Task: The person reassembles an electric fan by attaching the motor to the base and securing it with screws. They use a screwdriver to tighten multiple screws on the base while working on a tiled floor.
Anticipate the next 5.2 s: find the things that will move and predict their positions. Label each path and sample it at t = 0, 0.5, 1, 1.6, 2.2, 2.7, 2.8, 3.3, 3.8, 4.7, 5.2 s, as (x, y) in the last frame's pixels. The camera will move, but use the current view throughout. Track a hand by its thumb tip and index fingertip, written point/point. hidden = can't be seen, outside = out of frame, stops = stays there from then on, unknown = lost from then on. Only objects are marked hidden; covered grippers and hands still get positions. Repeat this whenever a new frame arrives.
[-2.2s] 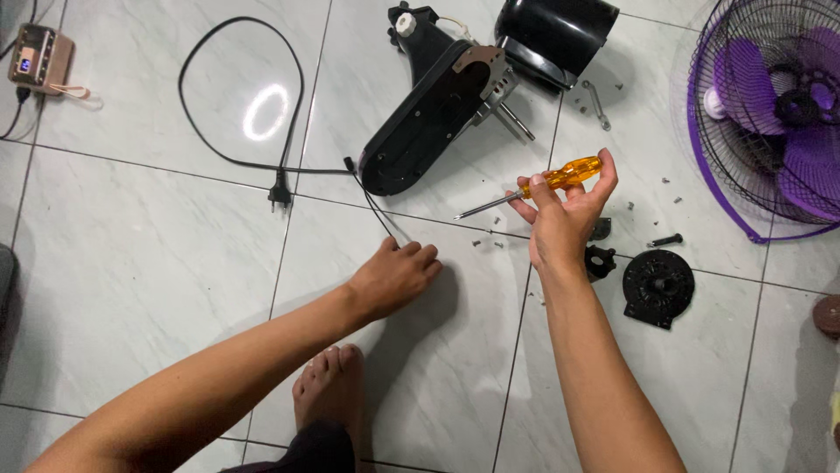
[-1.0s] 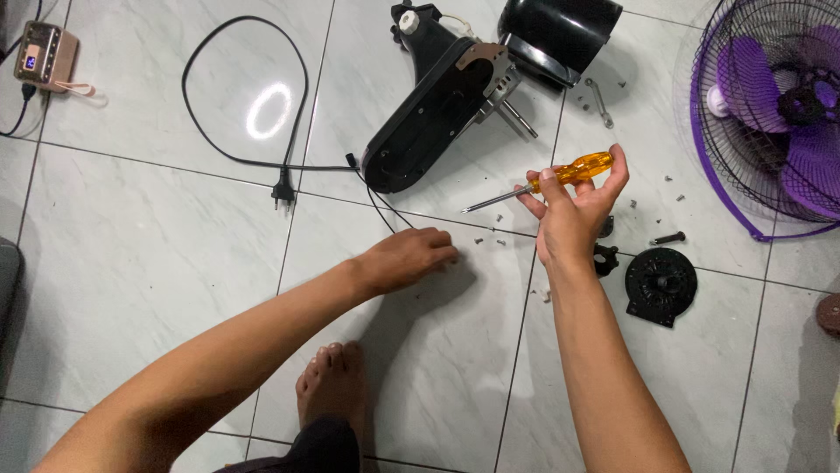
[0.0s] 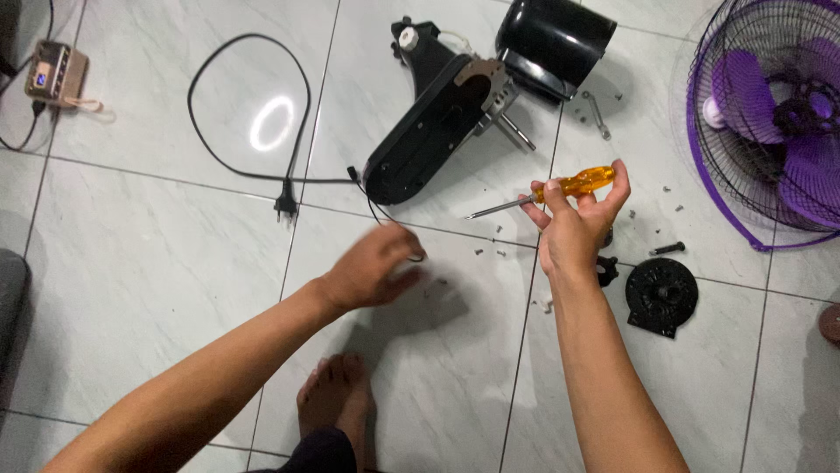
orange-handled screwdriver: (554, 189) (556, 180) (546, 117) (529, 123) (515, 129) (475, 152) (467, 147) (462, 145) (455, 151) (468, 147) (481, 140)
black oval fan base: (429, 131) (433, 135) (453, 97) (453, 93) (454, 91) (456, 90) (452, 90) (453, 80) (455, 79) (452, 78) (447, 80)
left hand: (425, 273)/(424, 257) (396, 191)/(390, 144) (412, 165)/(408, 118) (415, 161)/(409, 118) (415, 160)/(407, 115) (415, 160)/(408, 116) (412, 160)/(407, 116) (413, 147)/(406, 114) stops
right hand: (549, 185)/(616, 163) (550, 174)/(620, 153) (522, 112)/(649, 97) (494, 121)/(620, 106) (479, 129)/(595, 117) (453, 166)/(526, 155) (456, 179)/(519, 148) (470, 168)/(490, 154) (448, 185)/(465, 169) (471, 173)/(488, 151) (498, 162)/(503, 140)

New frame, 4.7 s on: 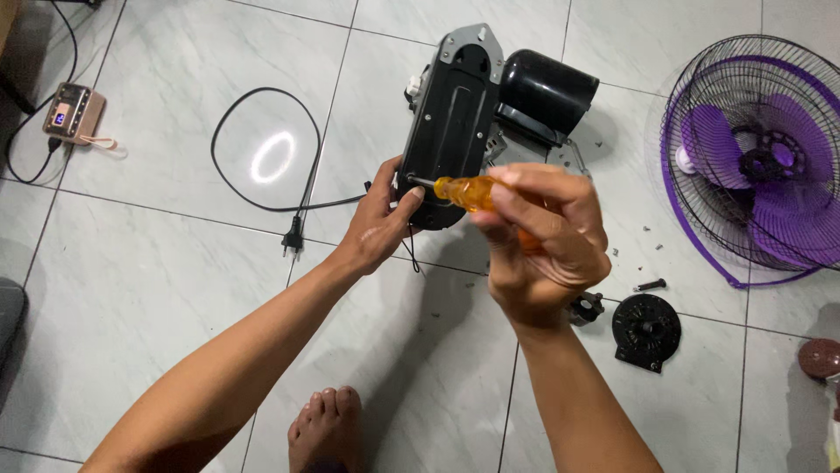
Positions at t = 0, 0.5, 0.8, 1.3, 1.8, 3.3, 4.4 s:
orange-handled screwdriver: (470, 193) (482, 187) (486, 185) (482, 185) (484, 179) (467, 183) (476, 183)
right hand: (473, 215)/(488, 197) (497, 206)/(500, 186) (486, 201)/(501, 177) (487, 212)/(495, 192) (501, 200)/(510, 178) (489, 200)/(482, 179) (481, 213)/(491, 181)

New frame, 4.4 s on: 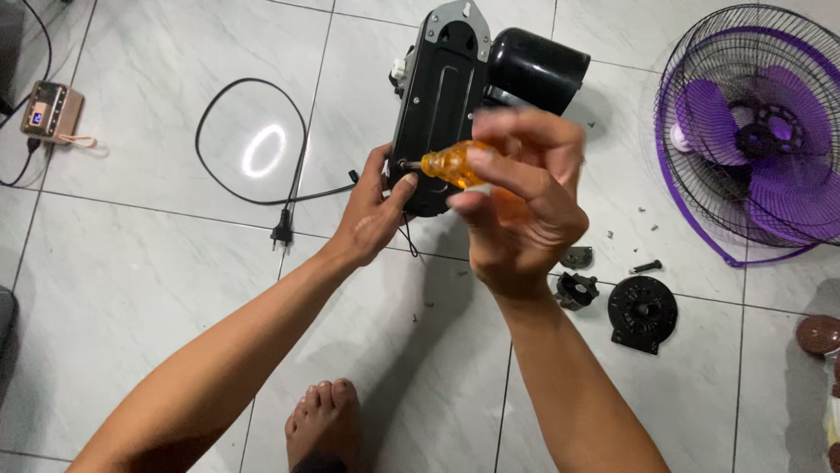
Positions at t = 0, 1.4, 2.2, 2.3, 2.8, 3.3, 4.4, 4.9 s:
orange-handled screwdriver: (455, 164) (470, 149) (496, 145) (510, 143) (554, 151) (548, 193) (542, 214) (535, 214)
black oval fan base: (440, 109) (442, 114) (445, 114) (445, 114) (435, 147) (418, 168) (427, 184) (427, 184)
left hand: (412, 178)/(404, 148) (415, 181)/(406, 151) (417, 182)/(407, 151) (415, 180)/(407, 151) (399, 200)/(389, 163) (375, 218)/(363, 177) (413, 302)/(416, 292) (406, 335)/(419, 328)
right hand: (463, 195)/(472, 162) (499, 169)/(498, 133) (459, 146)/(575, 96) (474, 141)/(596, 101) (533, 145)/(648, 115) (535, 190)/(622, 155) (527, 213)/(607, 175) (523, 211)/(604, 174)

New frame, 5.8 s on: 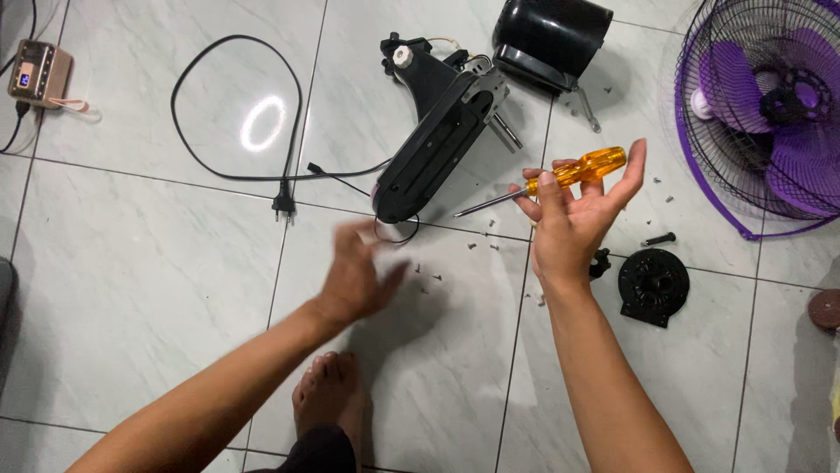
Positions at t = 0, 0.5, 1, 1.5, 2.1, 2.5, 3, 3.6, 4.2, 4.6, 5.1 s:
orange-handled screwdriver: (556, 177) (565, 170) (567, 113) (536, 98) (474, 131) (468, 135) (470, 129) (462, 132) (467, 129) (467, 116) (471, 119)
black oval fan base: (434, 147) (442, 146) (441, 128) (439, 125) (439, 125) (437, 128) (437, 124) stops
left hand: (408, 259)/(393, 225) (430, 170)/(416, 131) (415, 136)/(406, 99) (413, 133)/(408, 102) (416, 136)/(407, 100) (415, 134)/(406, 99) (414, 131)/(403, 97) (413, 132)/(404, 99) stops
right hand: (543, 176)/(638, 143) (555, 163)/(650, 138) (552, 108)/(668, 101) (515, 95)/(628, 83) (455, 168)/(526, 135) (464, 169)/(505, 149) (461, 168)/(494, 145) (481, 171)/(488, 153) (461, 161)/(483, 137) (487, 145)/(493, 127) (484, 148)/(502, 124)

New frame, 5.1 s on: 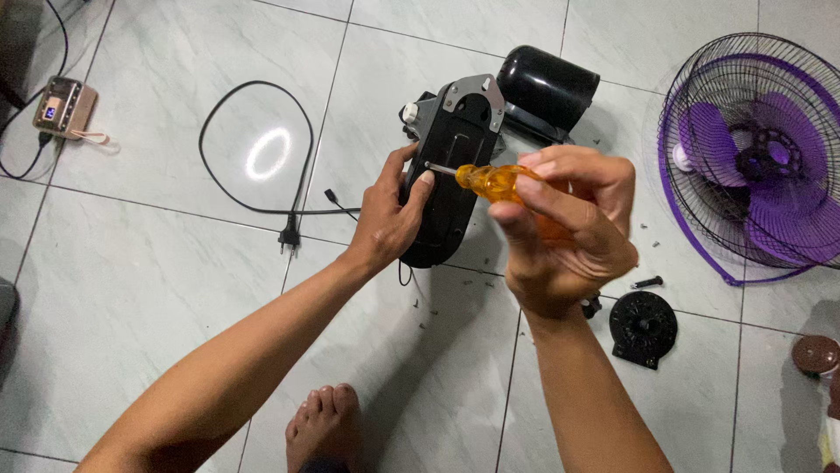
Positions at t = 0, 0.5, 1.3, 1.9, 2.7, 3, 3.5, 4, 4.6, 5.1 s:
orange-handled screwdriver: (491, 181) (490, 172) (485, 172) (471, 170) (496, 174) (503, 176) (508, 171) (519, 168) (523, 177) (498, 173)
right hand: (501, 207)/(518, 187) (515, 202)/(521, 177) (511, 193)/(512, 171) (482, 193)/(488, 171) (500, 202)/(522, 172) (513, 196)/(533, 170) (540, 200)/(542, 171) (521, 182)/(573, 144) (502, 180)/(603, 161) (497, 192)/(531, 138)

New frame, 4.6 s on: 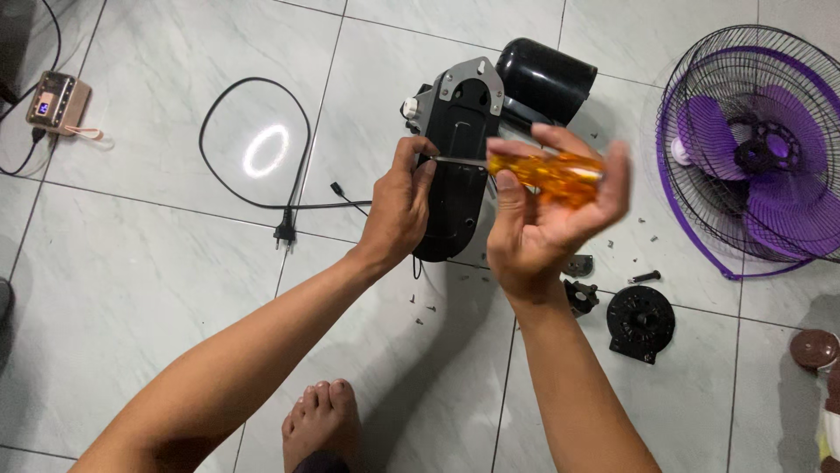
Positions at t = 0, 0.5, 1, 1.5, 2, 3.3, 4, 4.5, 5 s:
orange-handled screwdriver: (525, 169) (500, 165) (512, 161) (487, 147) (468, 151) (513, 222) (568, 144) (545, 131) (542, 137)
black oval fan base: (457, 159) (455, 158) (453, 158) (455, 161) (452, 169) (403, 147) stops
left hand: (431, 162)/(430, 149) (426, 162)/(426, 151) (426, 161)/(424, 152) (435, 171)/(430, 155) (432, 182)/(433, 153) (383, 171)/(353, 115) (380, 152)/(372, 112) (392, 164)/(380, 130) (391, 164)/(382, 136)
right hand: (504, 173)/(605, 153) (499, 184)/(533, 130) (473, 154)/(572, 131) (451, 167)/(470, 167) (443, 167)/(455, 172) (510, 207)/(500, 188) (562, 138)/(659, 118) (514, 128)/(620, 120) (513, 133)/(622, 131)

